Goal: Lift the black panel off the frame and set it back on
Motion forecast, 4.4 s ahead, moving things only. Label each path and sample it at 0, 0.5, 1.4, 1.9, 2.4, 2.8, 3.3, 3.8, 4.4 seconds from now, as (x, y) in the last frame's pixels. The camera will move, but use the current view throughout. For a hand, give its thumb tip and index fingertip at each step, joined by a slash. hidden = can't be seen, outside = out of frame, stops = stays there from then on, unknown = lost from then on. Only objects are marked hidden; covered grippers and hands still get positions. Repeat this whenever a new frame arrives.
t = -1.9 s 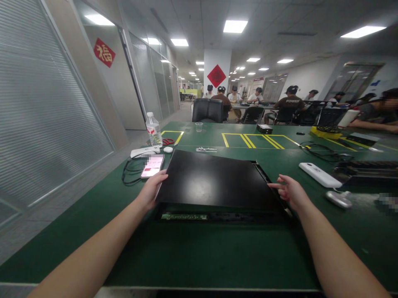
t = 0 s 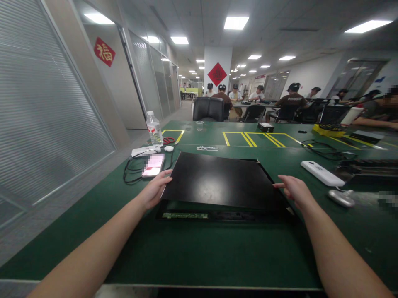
left hand: (174, 180)/(176, 171) (175, 180)/(177, 171) (175, 181)/(178, 172) (176, 181)/(178, 173) (173, 183)/(175, 176) (177, 187)/(176, 181) (180, 190)/(179, 180) (181, 209)/(188, 202) (183, 196)/(187, 191)
right hand: (278, 176)/(278, 180) (273, 179)/(275, 186) stops

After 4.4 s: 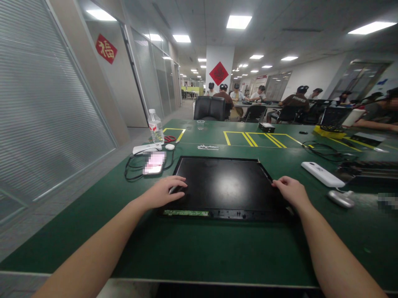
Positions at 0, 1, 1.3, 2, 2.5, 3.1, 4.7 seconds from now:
left hand: (184, 194)/(188, 189) (171, 184)/(166, 188) (170, 182)/(166, 185) (172, 176)/(163, 172) (173, 177)/(166, 170) (177, 176)/(175, 170) (176, 173)/(174, 169)
right hand: (274, 181)/(276, 187) (277, 189)/(276, 186) (277, 189)/(276, 186) (278, 189)/(276, 186) (278, 189)/(276, 186) (277, 189)/(276, 186) (275, 187)/(273, 183)

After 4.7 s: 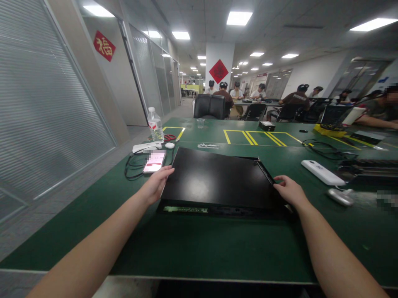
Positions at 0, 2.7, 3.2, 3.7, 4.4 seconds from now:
black display panel: (219, 176) hidden (304, 166) (291, 161) (232, 164)
left hand: (177, 171)/(174, 168) (171, 185)/(166, 191) (171, 185)/(166, 191) (173, 181)/(165, 187) (163, 167)/(171, 161)

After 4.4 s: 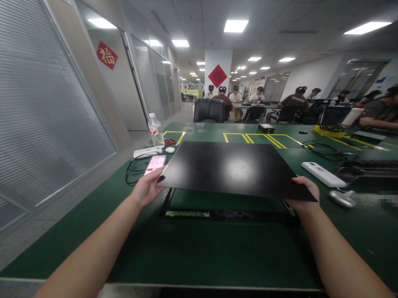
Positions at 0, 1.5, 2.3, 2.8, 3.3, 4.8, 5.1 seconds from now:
black display panel: (231, 167) (220, 176) (223, 178) stops
left hand: (163, 172)/(171, 166) (172, 179)/(176, 168) (176, 182)/(179, 172) (177, 184)/(181, 172) (177, 185)/(181, 173) (176, 188)/(176, 175) (176, 188)/(177, 175)
right hand: (292, 179)/(284, 168) (281, 181)/(281, 180) (281, 183)/(280, 183) (279, 186)/(279, 186) (279, 187)/(279, 187) (280, 186)/(278, 188) (278, 186)/(276, 189)

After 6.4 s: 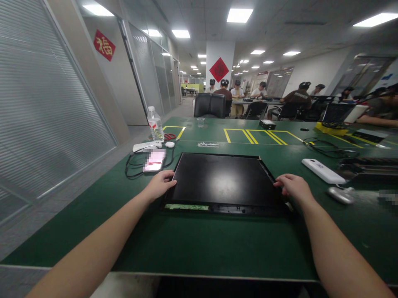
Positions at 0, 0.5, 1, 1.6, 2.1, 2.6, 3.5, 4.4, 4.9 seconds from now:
left hand: (180, 184)/(179, 177) (178, 173)/(177, 167) (178, 174)/(178, 164) (180, 180)/(180, 171) (180, 179)/(178, 170) (178, 184)/(178, 178) (179, 200)/(185, 182) (179, 202)/(187, 185) (178, 201)/(188, 186)

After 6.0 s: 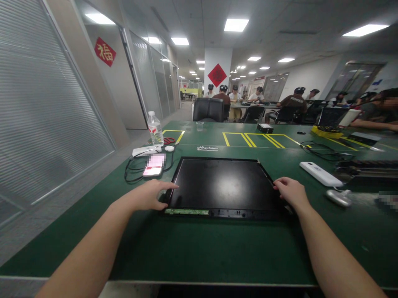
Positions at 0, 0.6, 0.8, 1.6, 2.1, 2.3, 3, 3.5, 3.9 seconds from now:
left hand: (164, 205)/(178, 188) (164, 205)/(178, 189) (164, 206)/(178, 190) (167, 205)/(176, 194) (168, 205)/(172, 201) (167, 205)/(172, 200) (174, 185)/(169, 184) (173, 185)/(169, 191) (171, 184)/(168, 191)

